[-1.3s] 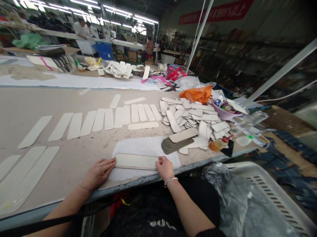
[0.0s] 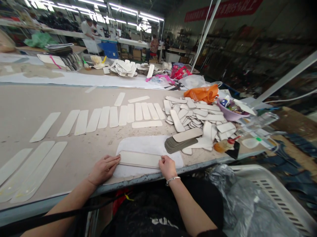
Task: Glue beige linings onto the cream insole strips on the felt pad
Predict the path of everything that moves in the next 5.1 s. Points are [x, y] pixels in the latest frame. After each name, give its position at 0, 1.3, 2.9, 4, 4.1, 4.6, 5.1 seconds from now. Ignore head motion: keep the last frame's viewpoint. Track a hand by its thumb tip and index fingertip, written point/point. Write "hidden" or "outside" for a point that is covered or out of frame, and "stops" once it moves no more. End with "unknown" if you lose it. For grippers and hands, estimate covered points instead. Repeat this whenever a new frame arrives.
cream insole strip: [140, 159] [137, 159] [137, 159] [148, 159] [148, 160] [146, 164] hidden
beige lining: [140, 162] [140, 162] [140, 162] [149, 161] [149, 162] [148, 167] hidden
left hand: [117, 164]/[122, 160] [114, 159]/[117, 156] [122, 167]/[126, 156] [128, 162]/[131, 160] [128, 163]/[131, 162] [126, 164]/[128, 163] unknown
right hand: [161, 161]/[160, 158] [151, 173]/[155, 158] [154, 166]/[160, 150] [173, 158]/[170, 155] [173, 158]/[169, 157] [173, 154]/[171, 156] [189, 138]/[190, 130]

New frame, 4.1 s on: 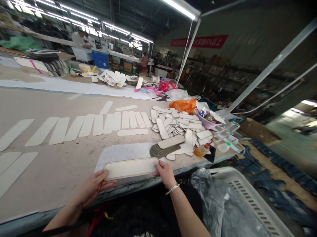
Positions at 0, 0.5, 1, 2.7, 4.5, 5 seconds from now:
cream insole strip: [132, 168] [128, 174] hidden [182, 121] stops
cream insole strip: [14, 174] hidden hidden outside [116, 192] [107, 186]
beige lining: [170, 142] [170, 142] [171, 141] [120, 174] stops
right hand: [155, 164]/[153, 163] [156, 159]/[154, 162] [171, 144]/[173, 137] [142, 173]/[143, 165] [140, 182]/[138, 170] [134, 171]/[132, 175]

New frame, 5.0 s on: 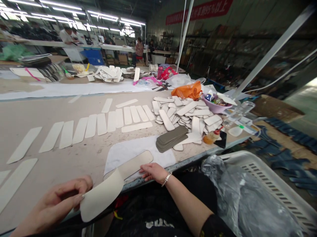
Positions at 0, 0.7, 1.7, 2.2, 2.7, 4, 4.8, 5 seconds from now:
cream insole strip: [103, 194] [119, 175] [128, 168] [128, 168] [128, 169] [128, 169] [123, 172] [128, 169]
left hand: [81, 195]/[76, 207] [90, 183]/[88, 191] [106, 175]/[104, 183] [102, 177]/[100, 179] [105, 182]/[104, 180] [105, 182]/[105, 179] [105, 185]/[107, 182] [106, 186]/[108, 181]
right hand: [141, 166]/[141, 169] [146, 161]/[146, 164] [152, 159]/[151, 162] [151, 160]/[152, 163] [151, 159]/[152, 163] [151, 157]/[152, 160] [133, 160]/[139, 146] [113, 186]/[114, 167]

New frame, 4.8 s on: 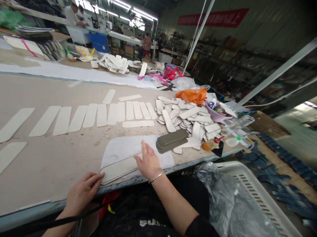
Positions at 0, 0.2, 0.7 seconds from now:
left hand: [101, 180]/[103, 176] [101, 180]/[103, 176] [95, 180]/[95, 177]
right hand: [134, 158]/[142, 144] [110, 182]/[113, 162] [140, 168]/[144, 153]

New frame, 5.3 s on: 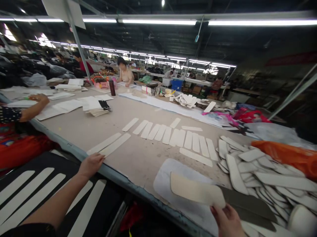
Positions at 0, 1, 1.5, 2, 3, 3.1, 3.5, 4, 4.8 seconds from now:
cream insole strip: [114, 145] [140, 149] [167, 209] [182, 198] [179, 195] stops
beige lining: [197, 190] [187, 199] [193, 203] stops
left hand: [106, 157]/[106, 157] [133, 167]/[130, 165] unknown
right hand: [219, 203]/[221, 203] [209, 213]/[210, 203] [198, 204]/[190, 201] [213, 211]/[215, 201] [209, 205]/[212, 196] stops

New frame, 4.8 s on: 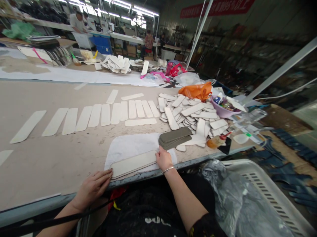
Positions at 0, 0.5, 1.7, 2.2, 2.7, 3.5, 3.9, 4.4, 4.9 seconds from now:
cream insole strip: [134, 163] [134, 164] [134, 165] [134, 165] [139, 163] [135, 164] [147, 169] [148, 163] [149, 164]
beige lining: [135, 167] [135, 167] [135, 167] [135, 167] [135, 167] [134, 168] [149, 173] [151, 167] [152, 167]
left hand: [108, 181]/[113, 175] [109, 181]/[113, 175] [108, 183]/[113, 177] [102, 171]/[103, 165] [131, 182]/[132, 164] [116, 170]/[116, 160] [132, 183]/[137, 179] [135, 180]/[139, 176] [136, 181]/[139, 175]
right hand: [157, 154]/[158, 147] [157, 154]/[158, 146] [123, 177]/[129, 159] [146, 169]/[153, 154] unknown

